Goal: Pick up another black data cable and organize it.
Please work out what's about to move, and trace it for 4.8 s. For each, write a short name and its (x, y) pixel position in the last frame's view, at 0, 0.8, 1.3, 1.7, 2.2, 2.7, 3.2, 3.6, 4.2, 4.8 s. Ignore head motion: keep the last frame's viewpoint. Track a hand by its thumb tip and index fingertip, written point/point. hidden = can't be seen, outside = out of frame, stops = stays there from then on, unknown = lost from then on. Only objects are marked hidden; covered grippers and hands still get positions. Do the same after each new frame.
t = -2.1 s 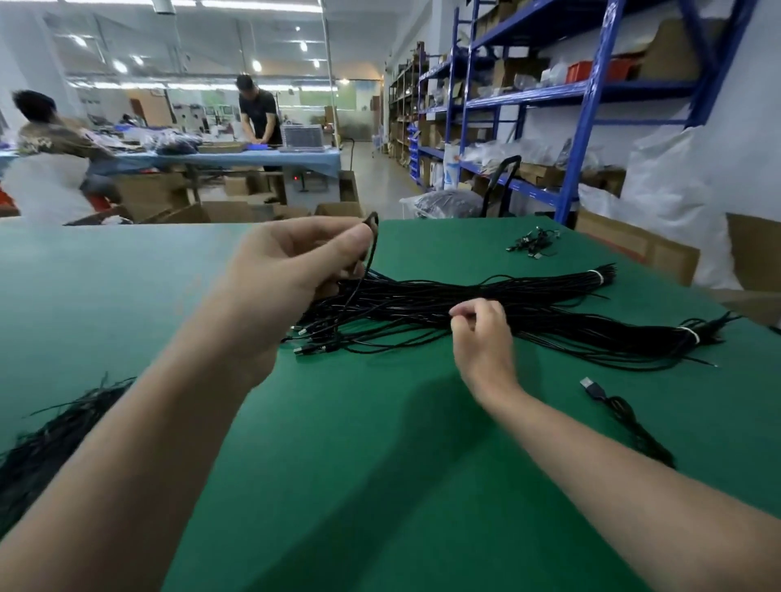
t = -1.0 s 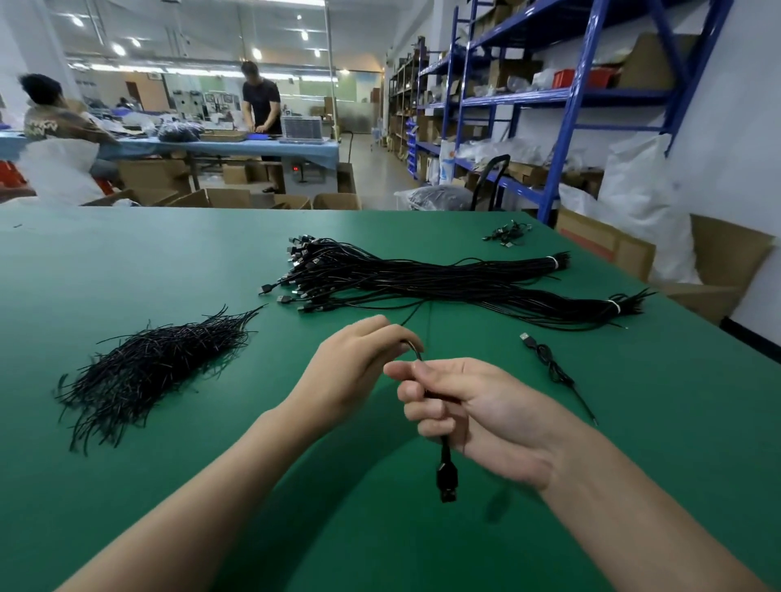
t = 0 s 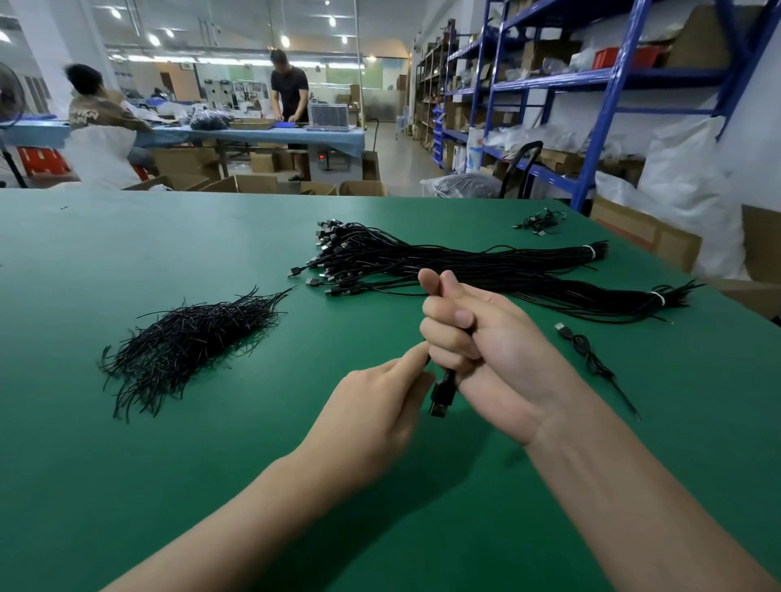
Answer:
black USB cable: (444, 372) (446, 403) (444, 403) (464, 379) (440, 396) (467, 382) (441, 363) (439, 378) (430, 415) (439, 422)
left hand: (428, 376)/(432, 367) (444, 411)/(441, 418) (408, 372)/(406, 372) (426, 402)/(445, 407) (420, 383)/(419, 381) (429, 396)/(450, 407) (437, 413)/(428, 414) (412, 387)/(403, 387) (417, 400)/(411, 401) (420, 391)/(415, 393)
right hand: (440, 274)/(416, 280) (440, 320)/(422, 344) (425, 372)/(417, 429) (464, 320)/(435, 336) (429, 355)/(433, 418) (461, 336)/(434, 357) (423, 370)/(424, 398) (424, 388)/(432, 426) (422, 424)/(426, 447) (434, 423)/(425, 454)

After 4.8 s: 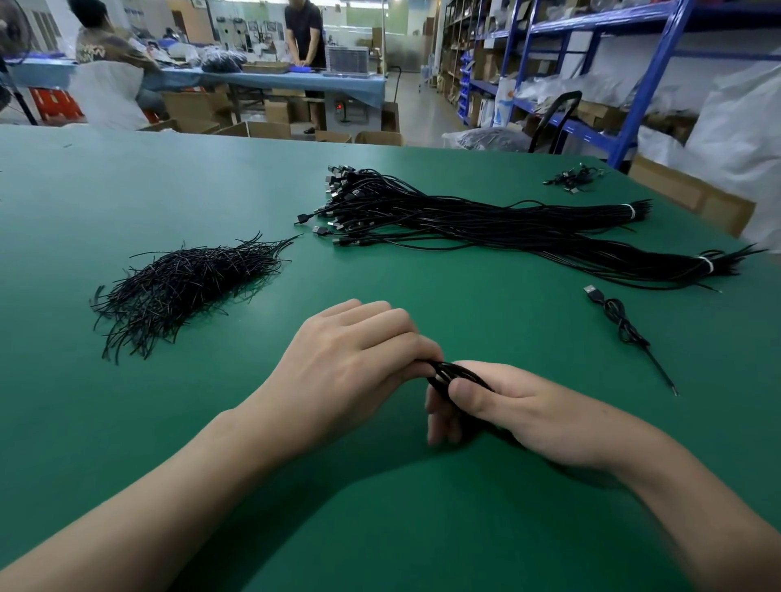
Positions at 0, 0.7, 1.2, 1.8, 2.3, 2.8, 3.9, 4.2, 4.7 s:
black USB cable: (451, 381) (456, 386) (435, 373) (434, 344) (433, 320) (466, 333) (453, 363) (454, 362) (455, 355)
left hand: (432, 345)/(426, 347) (418, 332)/(413, 336) (414, 339)/(409, 339) (435, 393)/(405, 409) (416, 314)/(417, 363) (447, 333)/(445, 391) (223, 300)/(225, 298) (280, 276)/(285, 277) (398, 309)/(406, 314)
right hand: (446, 381)/(433, 414) (458, 347)/(439, 406) (432, 370)/(458, 410) (418, 392)/(448, 398) (464, 339)/(435, 322) (456, 331)/(433, 345) (446, 342)/(432, 370) (445, 341)/(429, 369) (452, 332)/(431, 357)

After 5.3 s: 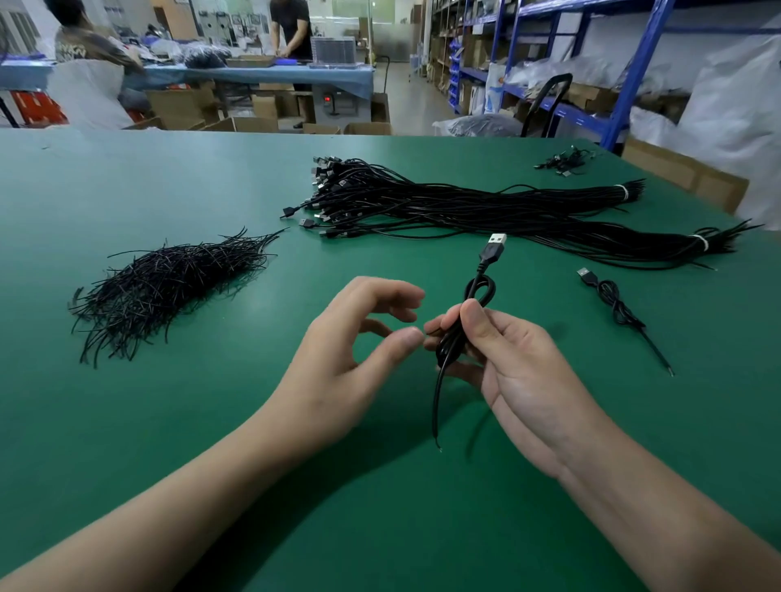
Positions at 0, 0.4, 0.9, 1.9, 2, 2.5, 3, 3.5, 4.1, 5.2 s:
black USB cable: (460, 327) (450, 334) (443, 335) (424, 331) (423, 331) (417, 336) (427, 352) (423, 345) (427, 326) (419, 338)
black twist tie: (439, 332) (433, 332) (426, 333) (440, 347) (439, 345) (440, 349) (440, 333) (436, 335) (439, 333) (429, 323)
left hand: (417, 328)/(419, 304) (422, 343)/(439, 317) (417, 337)/(424, 334) (423, 351)/(408, 309) (423, 347)/(407, 306) (428, 353)/(429, 306) (427, 341)/(414, 315) (422, 347)/(416, 314) (426, 343)/(434, 332) (414, 337)/(421, 338)
right hand: (468, 296)/(435, 317) (452, 305)/(422, 332) (435, 318)/(406, 332) (425, 338)/(393, 354) (421, 346)/(401, 361) (420, 368)/(401, 383) (430, 345)/(409, 375) (423, 339)/(419, 377) (433, 325)/(432, 373) (422, 338)/(404, 363)

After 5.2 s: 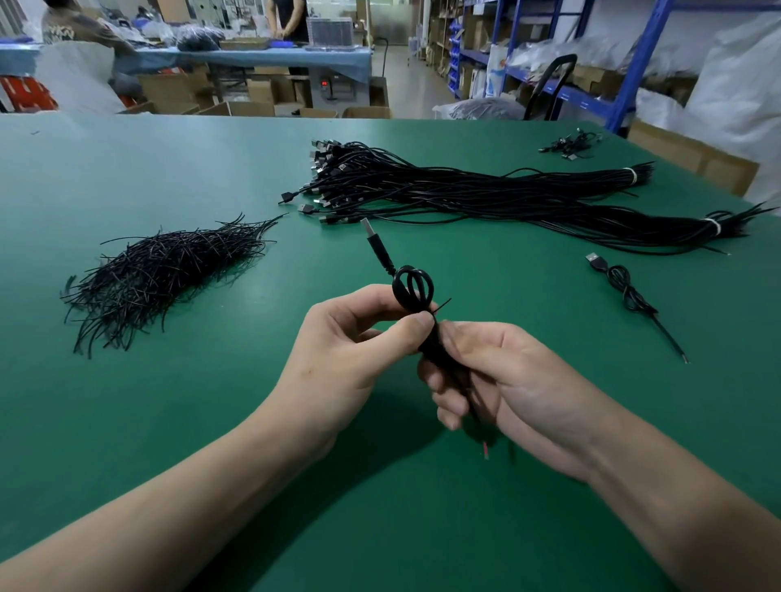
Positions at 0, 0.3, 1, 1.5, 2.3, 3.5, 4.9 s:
black USB cable: (427, 325) (416, 305) (432, 326) (440, 322) (443, 304) (461, 316) (441, 325)
black twist tie: (438, 309) (429, 298) (440, 327) (448, 320) (468, 300) (473, 311) (456, 318)
left hand: (422, 324)/(428, 324) (422, 314)/(426, 304) (433, 331)/(432, 336) (436, 329)/(443, 322) (435, 319)/(436, 313) (442, 305)/(413, 342) (459, 330)/(443, 342)
right hand: (430, 324)/(413, 351) (442, 324)/(458, 292) (439, 329)/(455, 320) (451, 313)/(459, 325) (457, 296)/(465, 338) (469, 285)/(479, 342) (456, 297)/(474, 346)

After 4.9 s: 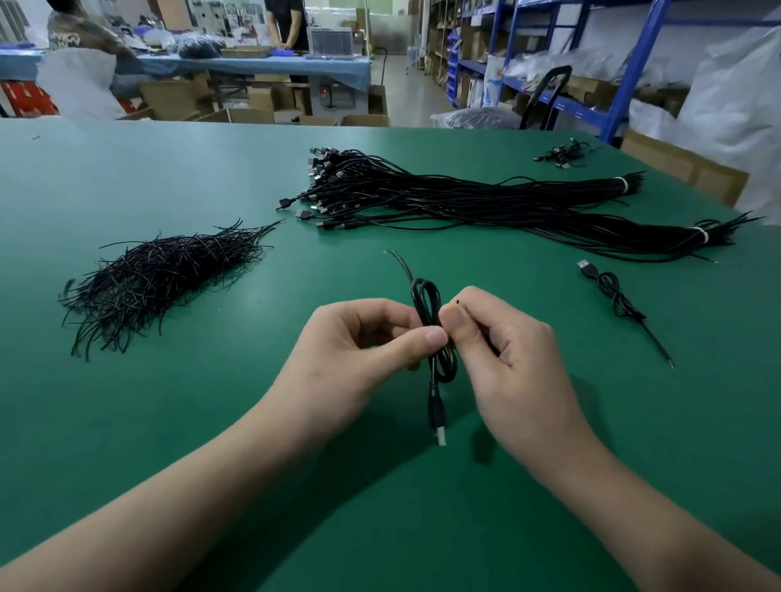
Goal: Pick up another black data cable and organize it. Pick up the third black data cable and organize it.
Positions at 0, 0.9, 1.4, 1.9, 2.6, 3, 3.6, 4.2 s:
black USB cable: (434, 330) (437, 346) (454, 350) (428, 316) (595, 276) (603, 292) stops
black twist tie: (447, 322) (445, 335) (445, 318) (445, 303) hidden hidden hidden hidden
black USB cable: hidden hidden hidden hidden hidden hidden (350, 188) (356, 203)
left hand: (449, 333)/(434, 345) (450, 333)/(427, 371) (422, 330)/(400, 339) (431, 301)/(435, 335) (353, 224)/(344, 204) (344, 219)/(346, 218) (298, 168)/(302, 175) (350, 209)/(350, 217)
right hand: (447, 302)/(465, 349) (444, 307)/(463, 352) (429, 341)/(473, 363) (431, 312)/(421, 350) (571, 255)/(611, 264) (447, 240)/(480, 200) (434, 216)/(464, 192) (409, 193)/(391, 244)

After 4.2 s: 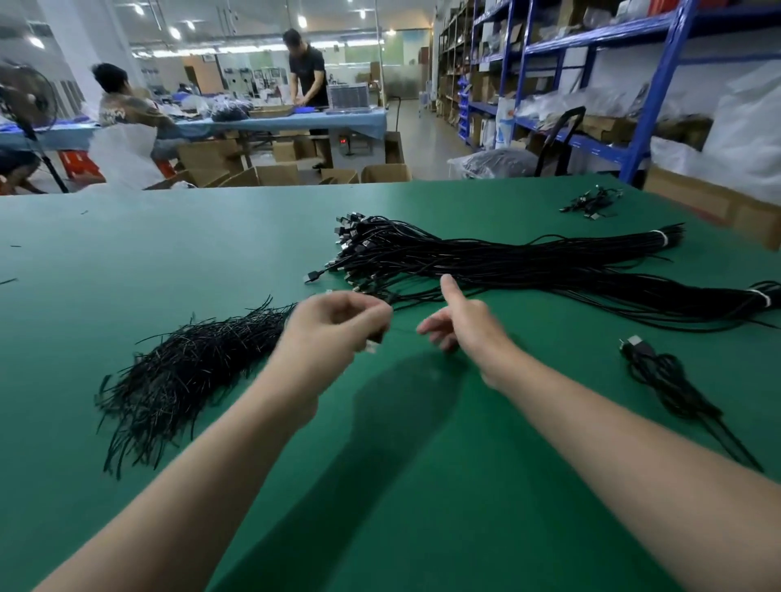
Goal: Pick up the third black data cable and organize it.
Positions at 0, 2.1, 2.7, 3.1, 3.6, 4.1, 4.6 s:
black USB cable: (390, 302) (499, 235) (499, 198) (415, 337) (365, 443) (429, 466) (522, 473)
left hand: (384, 308)/(385, 316) (528, 287)/(532, 285) (451, 311)/(410, 259) (482, 394)/(504, 382) (489, 439)/(507, 426) (494, 451)/(491, 445) (490, 442)/(511, 437)
right hand: (442, 277)/(425, 329) (552, 302)/(541, 348) (581, 338)/(552, 368) (498, 410)/(480, 454) (539, 355)/(513, 344) (510, 372)/(483, 394) (525, 469)/(524, 531)

